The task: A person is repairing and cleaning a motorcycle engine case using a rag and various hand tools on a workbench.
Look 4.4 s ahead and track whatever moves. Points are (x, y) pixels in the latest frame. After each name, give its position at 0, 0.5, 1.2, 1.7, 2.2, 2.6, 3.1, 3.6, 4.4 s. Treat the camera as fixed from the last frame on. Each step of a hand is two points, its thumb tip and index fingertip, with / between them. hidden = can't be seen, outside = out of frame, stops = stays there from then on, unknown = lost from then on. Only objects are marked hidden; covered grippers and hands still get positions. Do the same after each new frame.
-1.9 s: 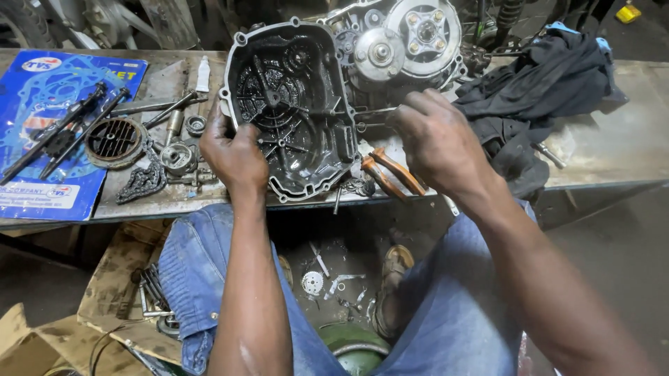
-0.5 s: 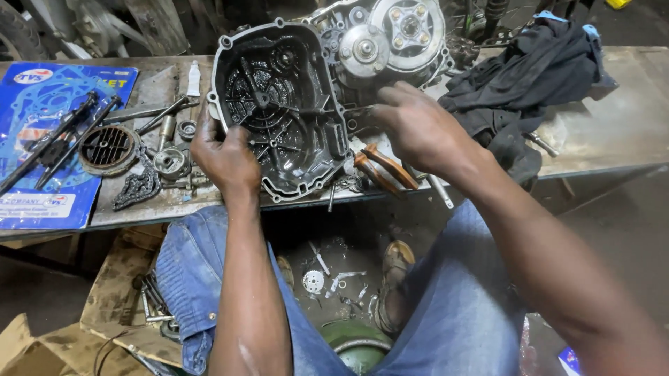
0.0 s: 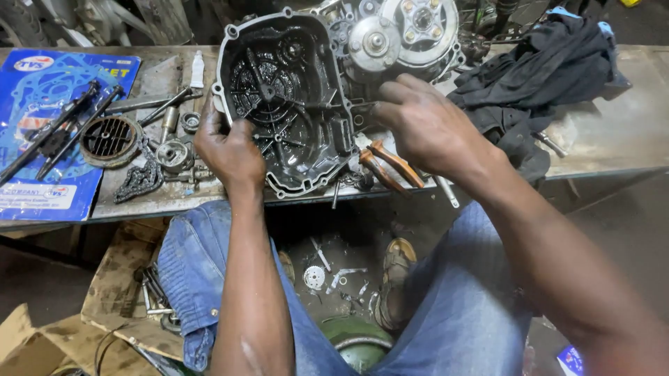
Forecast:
dark-handled screwdriver: (370, 104) (367, 104) (385, 100) (385, 101) (382, 111) (385, 110) (395, 105) (389, 109) (390, 120)
right hand: (386, 115)/(392, 126) (377, 121)/(383, 129) (394, 117)/(396, 126) (392, 119)/(401, 131) (366, 119)/(371, 114) (374, 106)/(378, 106) (381, 98)/(385, 99) (377, 105)/(381, 105) (376, 124)/(381, 115)

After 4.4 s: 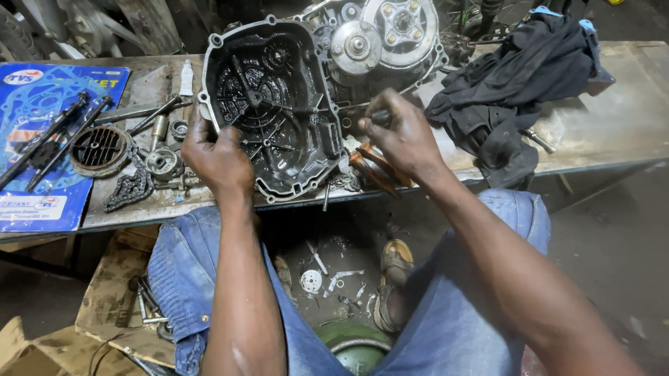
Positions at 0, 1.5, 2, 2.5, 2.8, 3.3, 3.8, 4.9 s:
dark-handled screwdriver: (374, 123) (351, 148) (358, 174) (345, 163) (342, 159) (338, 230) (321, 230) (315, 157)
right hand: (360, 127)/(365, 118) (340, 155)/(341, 146) (355, 197)/(356, 195) (354, 180)/(342, 166) (338, 165)/(341, 156) (333, 246)/(333, 239) (304, 244)/(307, 227) (292, 163)/(304, 165)

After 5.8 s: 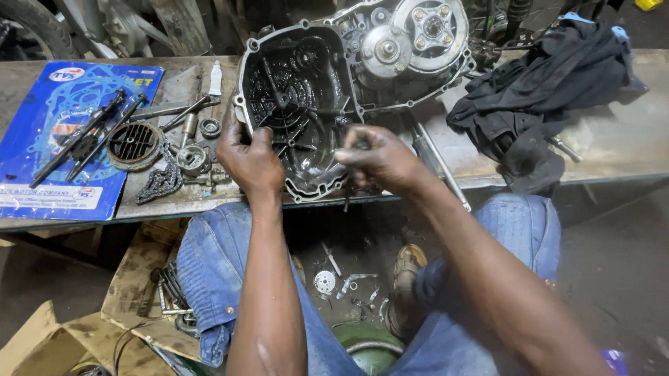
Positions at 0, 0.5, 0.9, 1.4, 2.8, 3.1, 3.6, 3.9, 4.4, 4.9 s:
black oily engine clutch cover: (298, 108) (299, 107) (290, 107) (278, 115) (292, 140) (277, 123) (273, 112) stops
dark-handled screwdriver: (356, 149) (371, 237) (375, 219) (431, 177) hidden hidden hidden hidden hidden hidden
dark grey rag: (536, 96) (536, 96) (536, 96) (536, 96) (555, 88) (549, 95) (463, 130) (466, 134) (465, 135) (470, 133)
left hand: (263, 134)/(239, 93) (263, 137)/(236, 104) (254, 128)/(227, 106) (400, 158)/(400, 145) (247, 130)/(236, 117) (233, 136)/(197, 101) (240, 147)/(209, 104) (238, 148)/(207, 106) (229, 146)/(195, 107) (229, 140)/(195, 102)
right hand: (339, 153)/(348, 155) (362, 250)/(369, 238) (365, 236)/(365, 227) (441, 160)/(436, 174) (497, 119)/(501, 104) (569, 75)/(581, 62) (354, 140)/(342, 121) (365, 155)/(359, 142) (355, 171)/(355, 159) (356, 163)/(338, 138)

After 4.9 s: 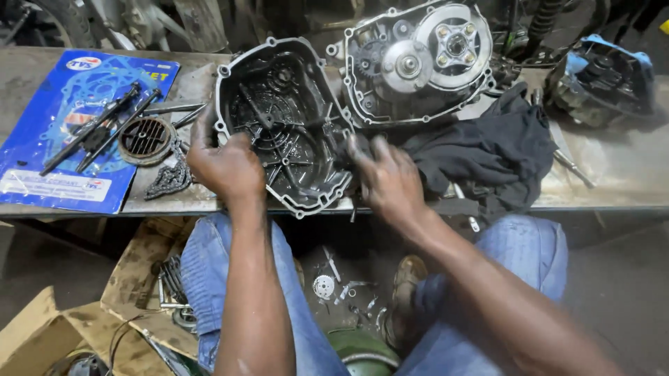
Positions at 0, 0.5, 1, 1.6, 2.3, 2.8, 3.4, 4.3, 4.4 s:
black oily engine clutch cover: (284, 123) (274, 128) (273, 122) (280, 123) (300, 122) stops
dark grey rag: (481, 155) (479, 167) (460, 167) (464, 164) (464, 169) (457, 163) (454, 162) (453, 172) (459, 171)
left hand: (239, 149)/(207, 110) (232, 150)/(203, 116) (233, 146)/(197, 114) (236, 151)/(206, 114) (250, 147)/(220, 110) (257, 151)/(229, 111) stops
right hand: (364, 177)/(347, 151) (364, 200)/(348, 181) (341, 211)/(333, 200) (362, 167)/(358, 160) (361, 172)/(359, 176) (341, 203)/(343, 192) (334, 205)/(343, 193) (338, 241)/(337, 229) (352, 217)/(349, 204)

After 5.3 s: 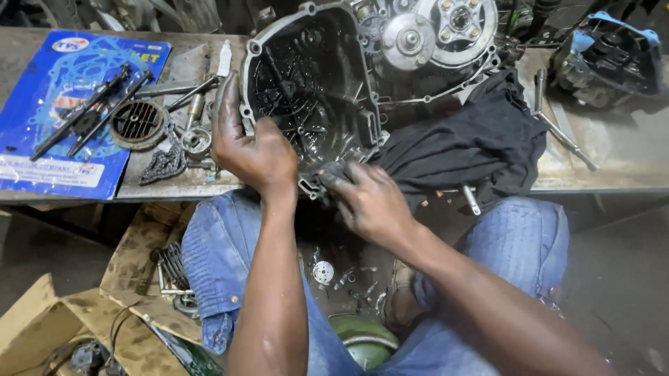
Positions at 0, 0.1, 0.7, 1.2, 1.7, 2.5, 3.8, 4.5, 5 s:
black oily engine clutch cover: (310, 94) (303, 96) (296, 93) (300, 98) (303, 96) (295, 95) (294, 78) (294, 93) (296, 87)
dark grey rag: (465, 141) (468, 144) (469, 144) (469, 145) (466, 143) (472, 153) (465, 144) (459, 151) (447, 150)
left hand: (257, 127)/(231, 79) (253, 128)/(224, 82) (242, 124)/(210, 80) (248, 127)/(219, 82) (251, 126)/(227, 80) (246, 127)/(210, 86) (254, 122)/(212, 84) (260, 128)/(200, 70) (187, 117)/(201, 65)
right hand: (338, 203)/(337, 193) (349, 208)/(351, 200) (346, 201)/(337, 184) (331, 181)/(330, 165) (361, 231)/(370, 223) (377, 184)/(373, 167) (307, 177)/(300, 179) (306, 177)/(310, 172) (265, 148)/(264, 135)

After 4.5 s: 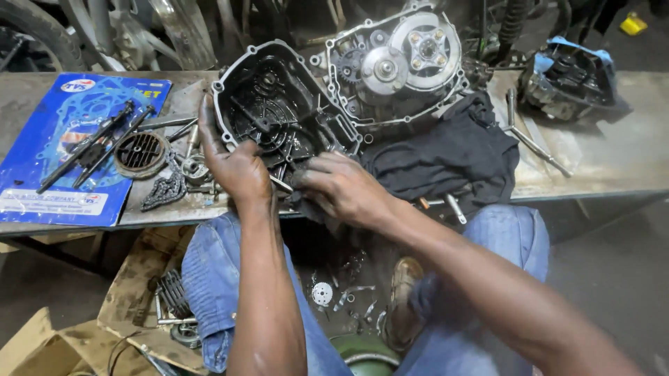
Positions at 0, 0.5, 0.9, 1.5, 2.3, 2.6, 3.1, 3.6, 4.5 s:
black oily engine clutch cover: (284, 115) (285, 109) (286, 112) (287, 112) (291, 111) (291, 109) (304, 116) stops
dark grey rag: (434, 159) (423, 158) (414, 163) (426, 157) (422, 159) (415, 161) (425, 159) (443, 160) (432, 156)
left hand: (254, 148)/(200, 98) (189, 138)/(201, 94) (188, 140)/(204, 98) (185, 142)/(201, 100) (178, 140)/(203, 97) (187, 136)/(208, 96) (199, 130)/(220, 95) (222, 113)/(229, 86) (261, 137)/(231, 103)
right hand: (298, 189)/(301, 184) (259, 164)/(258, 152) (224, 130)/(228, 121) (267, 168)/(262, 160) (255, 158)/(255, 150) (229, 116)/(235, 116) (243, 102)/(244, 107) (313, 195)/(315, 194) (304, 212)/(300, 210)

